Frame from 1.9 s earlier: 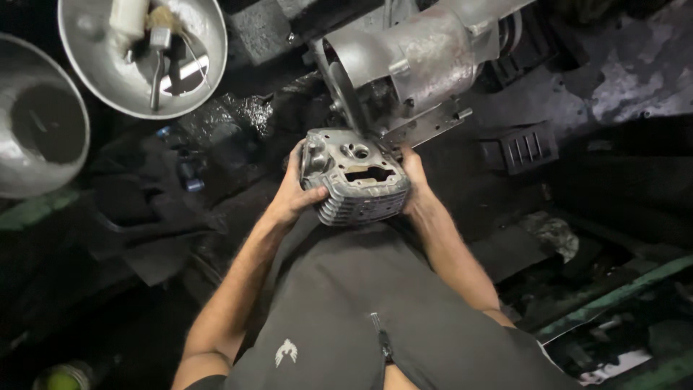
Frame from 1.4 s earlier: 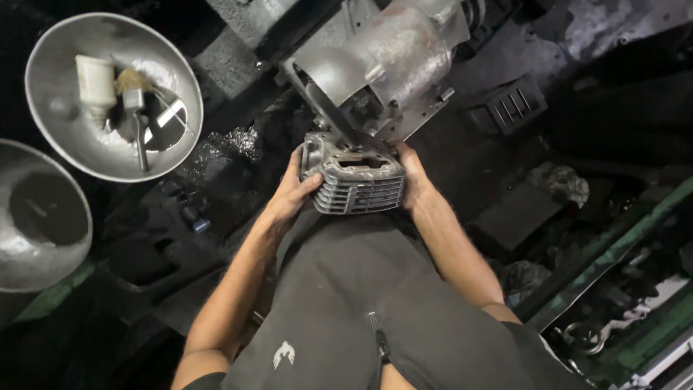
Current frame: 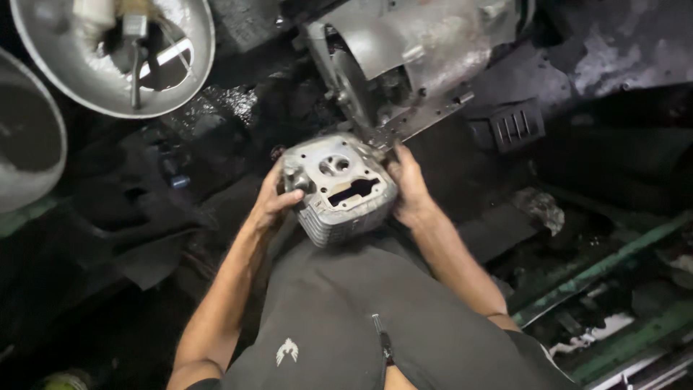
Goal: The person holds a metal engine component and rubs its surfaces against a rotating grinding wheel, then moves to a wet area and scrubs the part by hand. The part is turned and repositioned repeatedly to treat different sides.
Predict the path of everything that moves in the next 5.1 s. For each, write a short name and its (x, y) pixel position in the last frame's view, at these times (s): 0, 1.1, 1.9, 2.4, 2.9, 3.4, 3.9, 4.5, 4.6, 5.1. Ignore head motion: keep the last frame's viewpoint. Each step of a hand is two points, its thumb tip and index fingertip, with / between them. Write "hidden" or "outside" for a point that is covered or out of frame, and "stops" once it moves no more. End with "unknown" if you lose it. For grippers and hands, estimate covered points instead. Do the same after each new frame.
finned metal cylinder head: (339, 188) (323, 166) (346, 143) (358, 147) (362, 146) (345, 142) (370, 158) (371, 170) (378, 169) (372, 156)
left hand: (302, 193)/(304, 152) (269, 142)/(299, 129) (330, 163)/(304, 110) (336, 146)/(324, 120) (343, 145)/(330, 117) (327, 148)/(312, 118) (355, 151)/(343, 124) (346, 191)/(336, 138) (355, 182)/(349, 137) (353, 149)/(351, 120)
right hand: (399, 141)/(363, 146) (379, 152)/(365, 132) (385, 115)/(356, 116) (399, 124)/(376, 120) (402, 130)/(382, 123) (391, 117)/(362, 116) (410, 153)/(390, 141) (409, 160)/(384, 140) (411, 155)/(383, 145) (410, 151)/(383, 140)

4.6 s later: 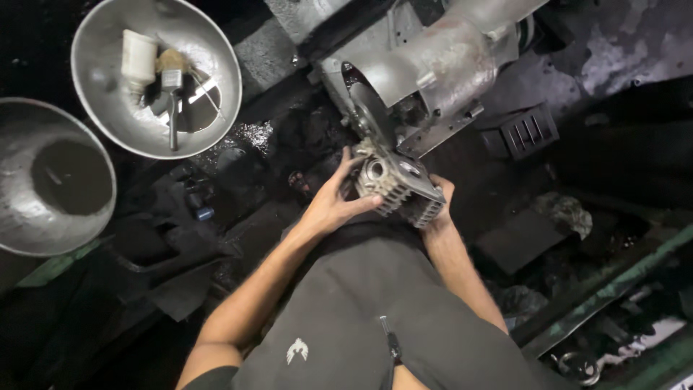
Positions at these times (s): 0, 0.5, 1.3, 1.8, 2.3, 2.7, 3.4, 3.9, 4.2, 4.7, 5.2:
finned metal cylinder head: (397, 186) (391, 174) (414, 185) (375, 177) (410, 179) (447, 195) (379, 196) (369, 178) (389, 187) (389, 187) (364, 171)
left hand: (378, 201)/(367, 159) (373, 170)/(368, 143) (397, 209)/(373, 163) (372, 223)/(338, 175) (394, 206)/(377, 157) (395, 235)/(389, 173) (343, 213)/(327, 153) (348, 188)/(329, 135) (371, 196)/(340, 140) (375, 198)/(339, 154) (338, 186)/(309, 156)
right hand: (428, 171)/(400, 163) (426, 166)/(399, 158) (442, 169)/(411, 164) (407, 148)/(379, 151) (444, 161)/(411, 154) (510, 230)/(519, 173) (429, 172)/(405, 169) (418, 157)/(391, 151) (436, 169)/(405, 157) (438, 170)/(408, 158) (413, 149)/(380, 145)

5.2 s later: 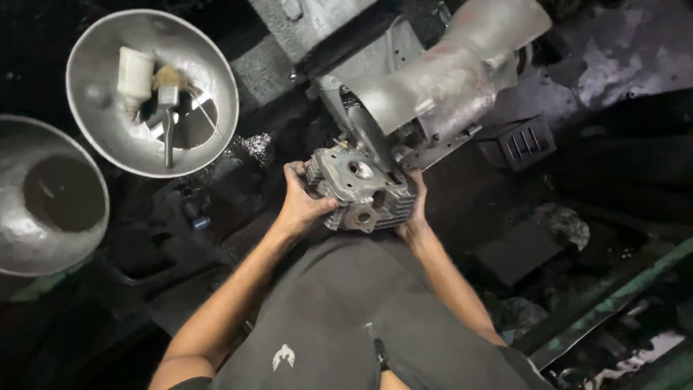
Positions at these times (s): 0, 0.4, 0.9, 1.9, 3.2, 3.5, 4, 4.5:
finned metal cylinder head: (362, 187) (398, 206) (433, 233) (378, 205) (440, 226) (426, 205) (410, 203) (439, 217)
left hand: (335, 204)/(306, 171) (379, 209)/(354, 171) (387, 249)/(409, 188) (366, 216)/(336, 167) (414, 212)/(424, 199) (393, 187)/(422, 185) (393, 187)/(416, 194) (417, 196)/(439, 194)
right hand: (411, 166)/(378, 161) (444, 196)/(413, 187) (517, 239)/(521, 218) (423, 185)/(390, 183) (457, 249)/(515, 207) (426, 217)/(474, 176) (421, 195)/(445, 166) (437, 220)/(484, 180)

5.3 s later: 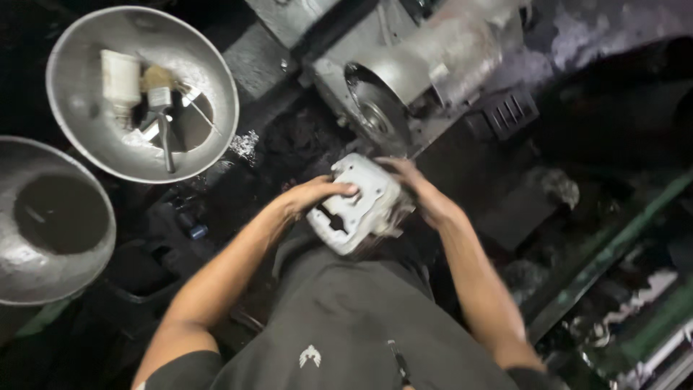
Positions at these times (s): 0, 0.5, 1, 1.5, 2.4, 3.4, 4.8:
finned metal cylinder head: (360, 204) (371, 188) (392, 172) (379, 175) (488, 191) (362, 181) (386, 184)
left hand: (351, 188)/(349, 184) (356, 202)/(343, 167) (368, 158)/(372, 150) (349, 170)/(351, 154) (443, 194)/(440, 165) (332, 200)/(330, 172) (364, 189)/(359, 169)
right hand: (405, 171)/(384, 164) (413, 157)/(398, 163) (433, 151)/(407, 153) (417, 144)/(394, 154) (527, 217)/(511, 203) (400, 139)/(381, 141) (420, 153)/(395, 147)

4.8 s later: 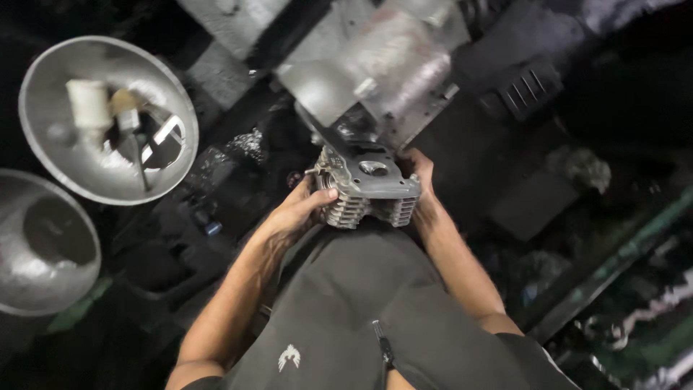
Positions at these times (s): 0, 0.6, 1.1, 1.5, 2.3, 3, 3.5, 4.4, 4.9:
finned metal cylinder head: (366, 186) (421, 217) (423, 181) (421, 179) (427, 165) (386, 199) (411, 190) (383, 188) (385, 204)
left hand: (336, 195)/(339, 172) (376, 217)/(407, 179) (384, 163)/(413, 160) (384, 164)/(415, 160) (392, 149)/(418, 147) (361, 192)/(368, 164) (378, 183)/(395, 179) (363, 168)/(376, 160) (359, 203)/(371, 168)
right hand: (402, 152)/(378, 146) (472, 218)/(496, 178) (417, 196)/(461, 155) (418, 181)/(449, 145) (443, 173)/(463, 130) (409, 193)/(414, 158) (412, 228)/(448, 193) (395, 199)/(408, 168) (394, 231)/(420, 189)

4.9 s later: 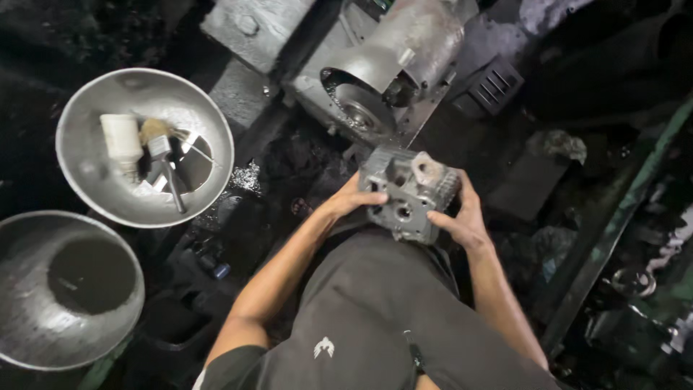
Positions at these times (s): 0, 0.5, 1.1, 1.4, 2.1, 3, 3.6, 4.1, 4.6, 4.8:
finned metal cylinder head: (408, 194) (351, 187) (355, 178) (348, 181) (362, 181) (357, 176) (369, 168) (380, 173) (367, 219) (343, 200)
left hand: (383, 199)/(385, 166) (351, 197)/(330, 181) (356, 181)/(332, 174) (347, 188)/(324, 178) (361, 190)/(337, 176) (352, 176)/(333, 168) (355, 179)/(338, 156) (361, 176)/(343, 159) (327, 172)/(364, 181) (289, 182)/(334, 174)
right hand: (425, 215)/(441, 171) (383, 166)/(381, 151) (377, 154)/(376, 137) (367, 164)/(372, 138) (385, 169)/(389, 141) (372, 162)/(377, 132) (381, 166)/(392, 128) (393, 170)/(406, 133) (412, 244)/(393, 219) (418, 217)/(398, 167)

